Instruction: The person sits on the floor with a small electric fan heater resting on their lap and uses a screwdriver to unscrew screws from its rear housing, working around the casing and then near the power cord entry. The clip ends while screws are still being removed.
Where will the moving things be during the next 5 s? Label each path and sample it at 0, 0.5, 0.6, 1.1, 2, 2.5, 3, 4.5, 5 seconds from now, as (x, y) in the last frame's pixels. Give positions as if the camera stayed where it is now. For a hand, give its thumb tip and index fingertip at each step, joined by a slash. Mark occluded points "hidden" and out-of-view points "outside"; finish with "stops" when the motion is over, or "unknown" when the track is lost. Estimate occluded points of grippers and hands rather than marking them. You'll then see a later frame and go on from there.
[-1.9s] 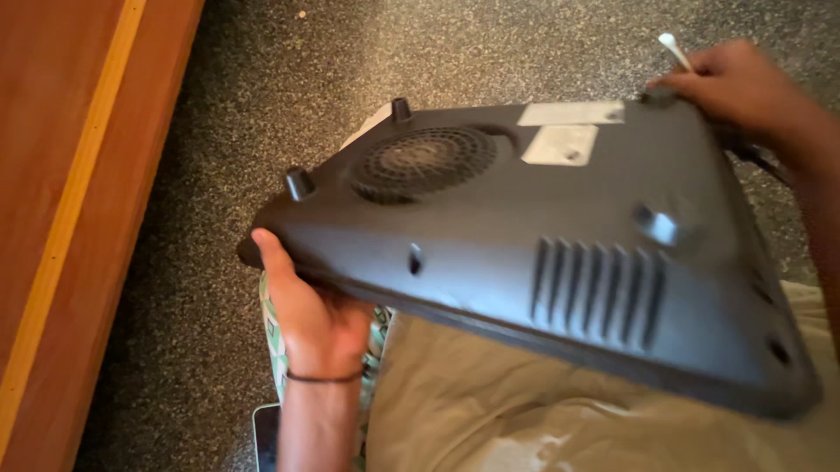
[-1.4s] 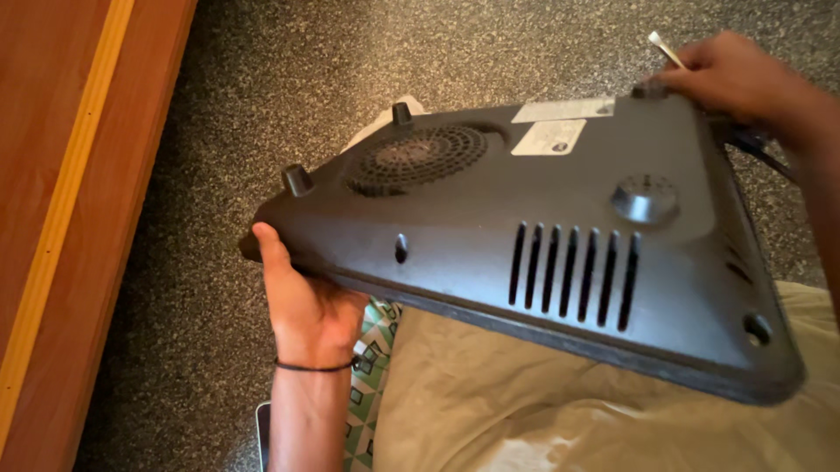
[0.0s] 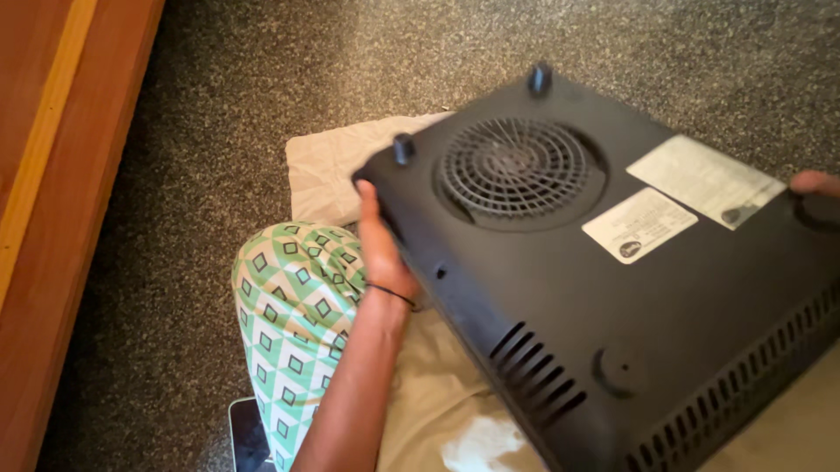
black electric fan heater: (597, 256) (580, 237) (574, 237) (570, 237) (574, 231) (572, 247) (562, 263) (536, 208) (531, 199)
black-handled screwdriver: outside (837, 201) (807, 228) (785, 237) (786, 225) (674, 295) (511, 397) (502, 371) (503, 359)
left hand: (362, 186)/(408, 173) (412, 168)/(440, 173) (422, 169)/(442, 176) (429, 173)/(442, 180) (417, 190)/(437, 191) (475, 253)/(430, 225) (461, 281)/(462, 265) (428, 253)/(476, 251) (426, 250)/(462, 238)
right hand: (745, 184)/(772, 205) (751, 217)/(792, 254) (750, 230)/(792, 271) (740, 232)/(770, 272) (734, 221)/(771, 260) (743, 221)/(745, 239) (527, 430)/(498, 390) (555, 407)/(503, 376) (535, 373)/(524, 377)

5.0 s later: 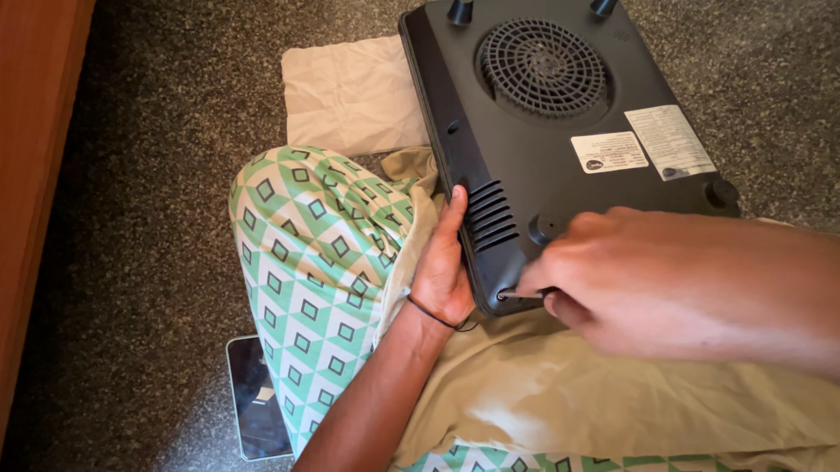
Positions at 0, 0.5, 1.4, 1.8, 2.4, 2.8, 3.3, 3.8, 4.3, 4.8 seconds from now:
black electric fan heater: (571, 147) (570, 147) (559, 156) (552, 155) stops
black-handled screwdriver: (541, 296) (544, 298) (512, 308) (505, 306) (518, 317) (508, 312) (560, 329) (573, 348) (518, 318) (515, 317)
left hand: (457, 191)/(492, 182) (458, 189)/(496, 184) (458, 197)/(487, 186) (456, 196)/(481, 180) (456, 196)/(481, 182) (457, 198)/(479, 182) (458, 195)/(479, 178) stops
right hand: (575, 310)/(557, 313) (572, 297)/(550, 307) (543, 339)/(536, 335) (575, 344)/(525, 313) (536, 336)/(512, 319) (567, 364)/(515, 308) (585, 362)/(519, 306) (571, 365)/(541, 314) (544, 365)/(529, 320) (537, 366)/(529, 322)

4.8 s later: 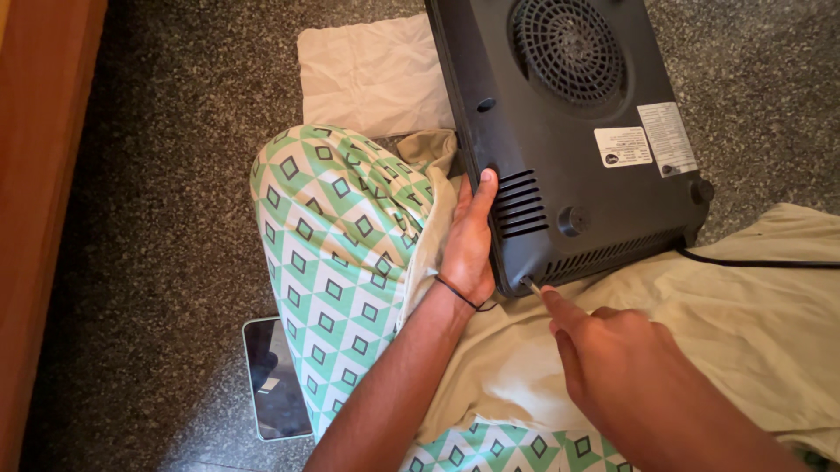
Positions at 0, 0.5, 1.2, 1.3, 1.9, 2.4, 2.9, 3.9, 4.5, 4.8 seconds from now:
black-handled screwdriver: (539, 292) (531, 289) (565, 328) (568, 329) (588, 321) (585, 310) (590, 315) (593, 314) (595, 316) (587, 320)
right hand: (562, 338)/(552, 297) (540, 340)/(543, 307) (582, 365)/(544, 292) (584, 366)/(543, 293) (563, 334)/(545, 287) (564, 322)/(544, 293) (564, 326)/(537, 281) (584, 326)/(560, 283) (570, 317)/(557, 289) (558, 319)/(542, 281)

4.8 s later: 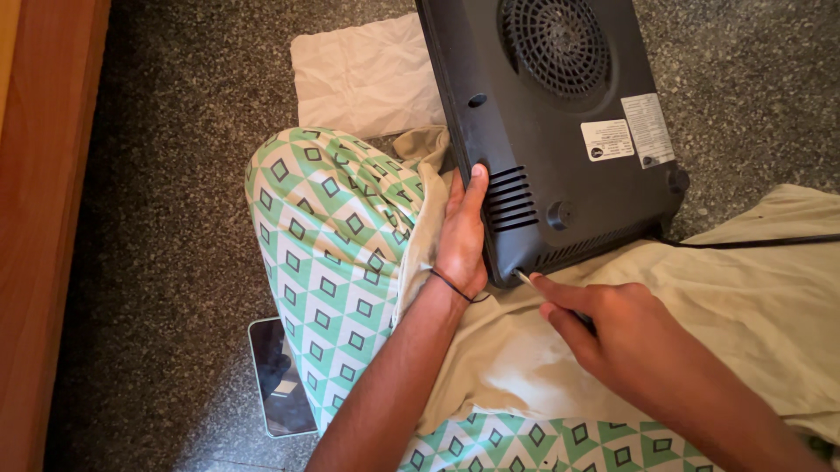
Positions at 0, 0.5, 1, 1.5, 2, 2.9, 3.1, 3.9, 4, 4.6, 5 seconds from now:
black-handled screwdriver: (572, 311) (574, 307) (569, 292) (530, 286) (534, 353) (566, 352) (558, 317) (579, 286) (575, 288) (577, 261) (571, 254)
right hand: (542, 310)/(528, 273) (546, 312)/(528, 273) (591, 325)/(533, 268) (527, 317)/(521, 273) (527, 298)/(510, 320) (518, 310)/(510, 316) (531, 318)/(530, 288) (583, 318)/(575, 272) (581, 318)/(570, 272) (607, 283)/(553, 256) (598, 277)/(548, 255)

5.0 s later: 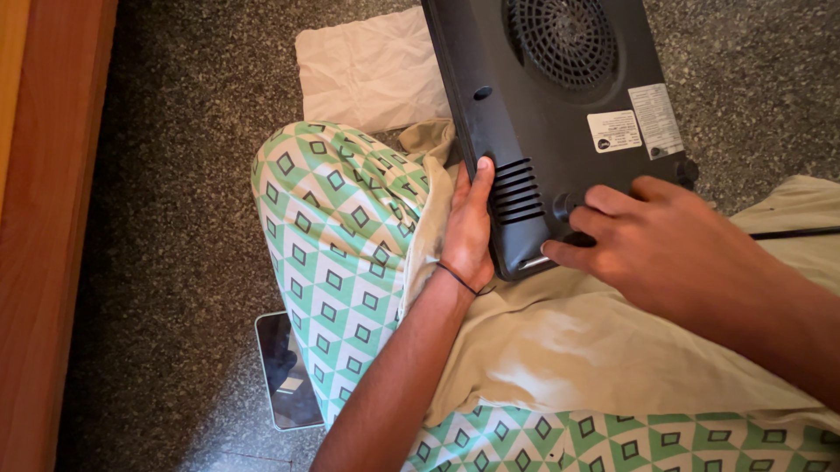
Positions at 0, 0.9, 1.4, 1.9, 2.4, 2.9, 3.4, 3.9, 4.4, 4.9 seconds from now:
black-handled screwdriver: (577, 244) (567, 298) (541, 275) (576, 283) (580, 350) (554, 347) (573, 343) (575, 336) (538, 278) (586, 299)
right hand: (604, 266)/(554, 245) (554, 308)/(543, 268) (542, 308)/(540, 267) (601, 313)/(552, 259) (558, 297)/(542, 316) (527, 286)/(535, 318) (521, 299)/(519, 309) (530, 310)/(530, 309) (540, 319)/(538, 270) (564, 305)/(558, 271)

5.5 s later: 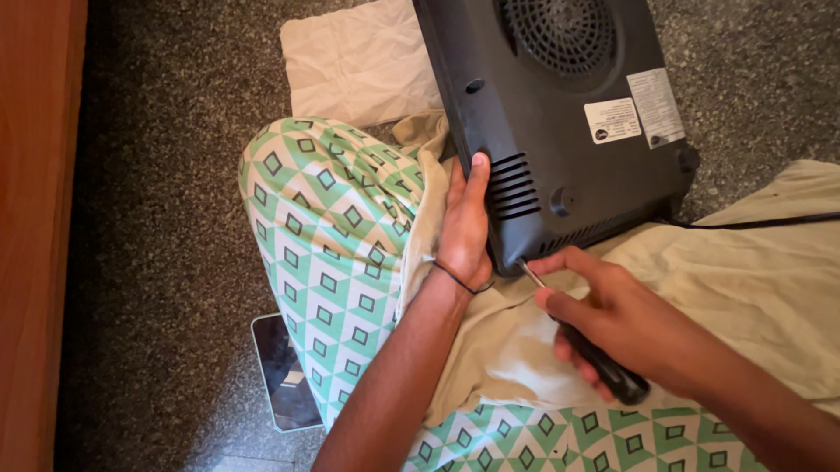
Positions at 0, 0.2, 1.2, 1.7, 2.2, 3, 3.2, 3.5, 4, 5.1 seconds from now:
black electric fan heater: (558, 110) (558, 114) (563, 113) (585, 65) (578, 56) (560, 124) (567, 136) (562, 122) (551, 113) (534, 111)
black-handled screwdriver: (583, 341) (588, 334) (593, 282) (612, 193) (621, 165) (659, 239) (623, 221) (572, 193) (533, 180) (526, 266)
left hand: (479, 156)/(484, 139) (478, 155)/(490, 140) (485, 153)/(494, 136) (518, 98)/(524, 79) (505, 99)/(502, 61) (412, 137)/(468, 128) (438, 130)/(490, 130) (447, 115)/(490, 118) (447, 112)/(484, 118) (445, 120)/(472, 132)
right hand: (534, 296)/(529, 279) (539, 304)/(527, 277) (577, 305)/(549, 260) (623, 227)/(595, 186) (671, 188)/(581, 169) (660, 290)/(590, 253) (630, 264)/(558, 236) (611, 229)/(510, 208) (563, 222)/(483, 198) (518, 273)/(495, 246)

